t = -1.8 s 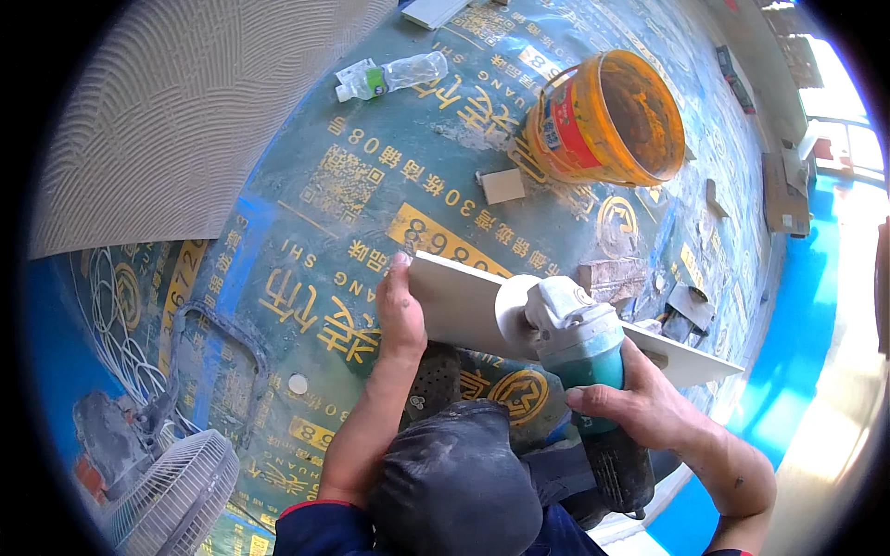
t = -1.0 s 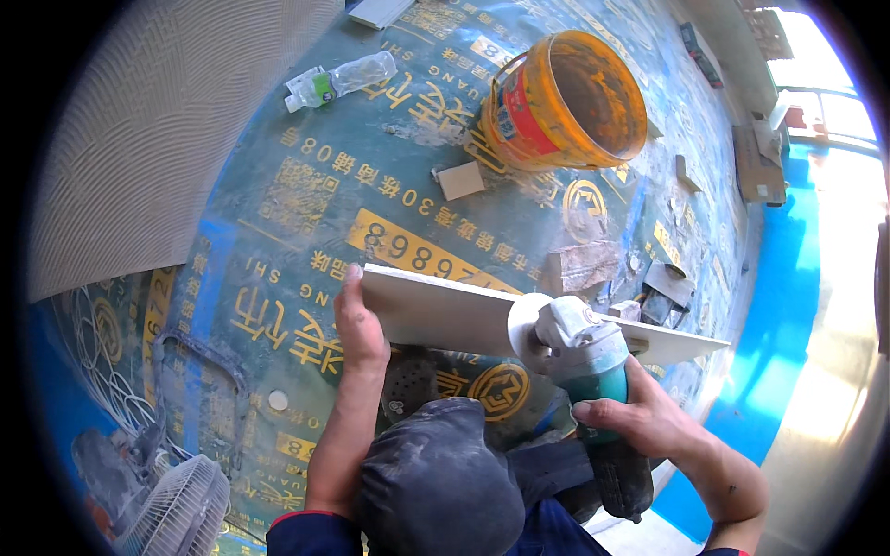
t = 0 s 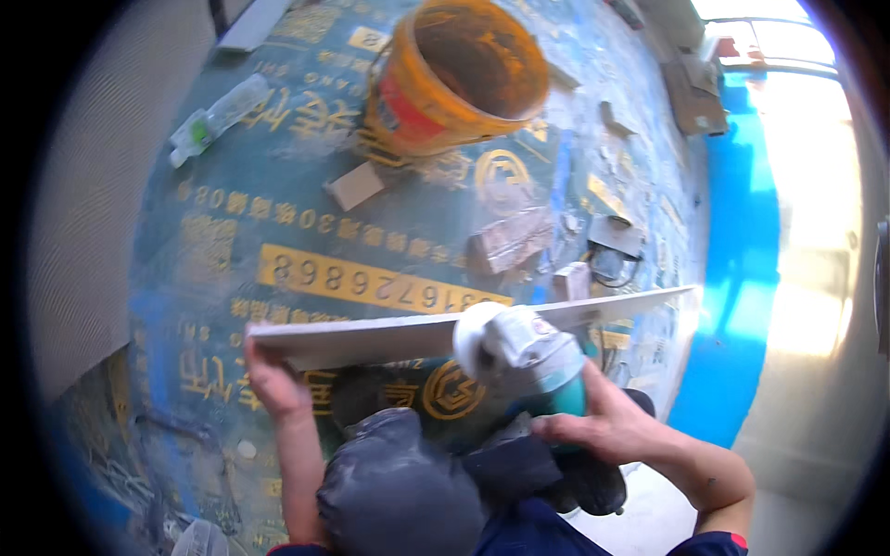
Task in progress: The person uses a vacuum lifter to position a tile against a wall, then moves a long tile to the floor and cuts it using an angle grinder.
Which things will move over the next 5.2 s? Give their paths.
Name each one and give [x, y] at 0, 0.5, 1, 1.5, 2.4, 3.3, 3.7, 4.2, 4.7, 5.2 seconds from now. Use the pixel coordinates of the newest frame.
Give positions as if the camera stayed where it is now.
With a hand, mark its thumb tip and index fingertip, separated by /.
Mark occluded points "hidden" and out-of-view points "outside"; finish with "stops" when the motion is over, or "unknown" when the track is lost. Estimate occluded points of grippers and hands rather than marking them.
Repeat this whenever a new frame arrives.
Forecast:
long beige tile: [470, 331] [476, 334] [476, 338] [490, 344] [494, 350] [512, 346] [523, 345] [530, 343] [540, 339] [552, 333]
green angle grinder: [559, 392] [588, 385] [579, 391] [610, 393] [604, 403] [617, 395] [652, 375] [626, 393] [667, 367] [654, 370]
teal-handled vacuum lifter: hidden hidden hidden [515, 360] hidden hidden [544, 366] [530, 372] [548, 365] [541, 365]
left hand: [243, 339]/[255, 318] [230, 344]/[242, 325] [224, 352]/[234, 331] [220, 360]/[233, 349] [212, 364]/[234, 366] [207, 367]/[226, 375] [204, 363]/[220, 372] [198, 363]/[214, 359] [200, 355]/[216, 347] [210, 335]/[226, 323]
right hand: [540, 423]/[552, 363] [575, 405]/[583, 358] [565, 414]/[579, 370] [599, 408]/[605, 365] [597, 421]/[606, 381] [612, 413]/[618, 370] [645, 379]/[648, 357] [623, 407]/[628, 370] [662, 366]/[661, 348] [649, 378]/[652, 349]

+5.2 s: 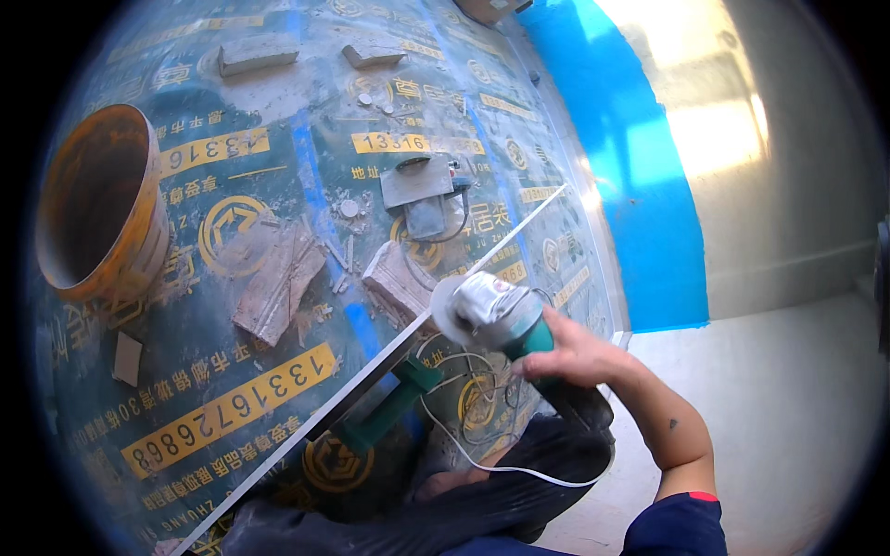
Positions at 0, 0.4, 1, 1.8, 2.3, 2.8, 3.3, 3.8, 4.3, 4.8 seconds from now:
long beige tile: [394, 347] [384, 350] [313, 321] [354, 262] stops
green angle grinder: [528, 343] [568, 292] [600, 320] [604, 314] [536, 311] [498, 350] [552, 347] [496, 477] [476, 462] hidden
teal-handled vacuum lifter: [387, 404] [384, 403] [330, 349] [326, 335] stops
left hand: [146, 535]/[147, 520] [148, 541]/[147, 522] [109, 473]/[115, 450] [99, 457]/[102, 444] [481, 402]/[489, 342] [469, 416]/[465, 377] [481, 387]/[479, 369] [399, 413]/[393, 396] [414, 375]/[411, 354] [199, 333]/[180, 315]
right hand: [520, 366]/[516, 310] [553, 289]/[550, 276] [609, 306]/[585, 309] [618, 303]/[593, 288] [542, 305]/[522, 290] [519, 348]/[502, 329] [545, 350]/[547, 342] [486, 477]/[486, 473] [470, 471]/[479, 473] [444, 383]/[425, 379]

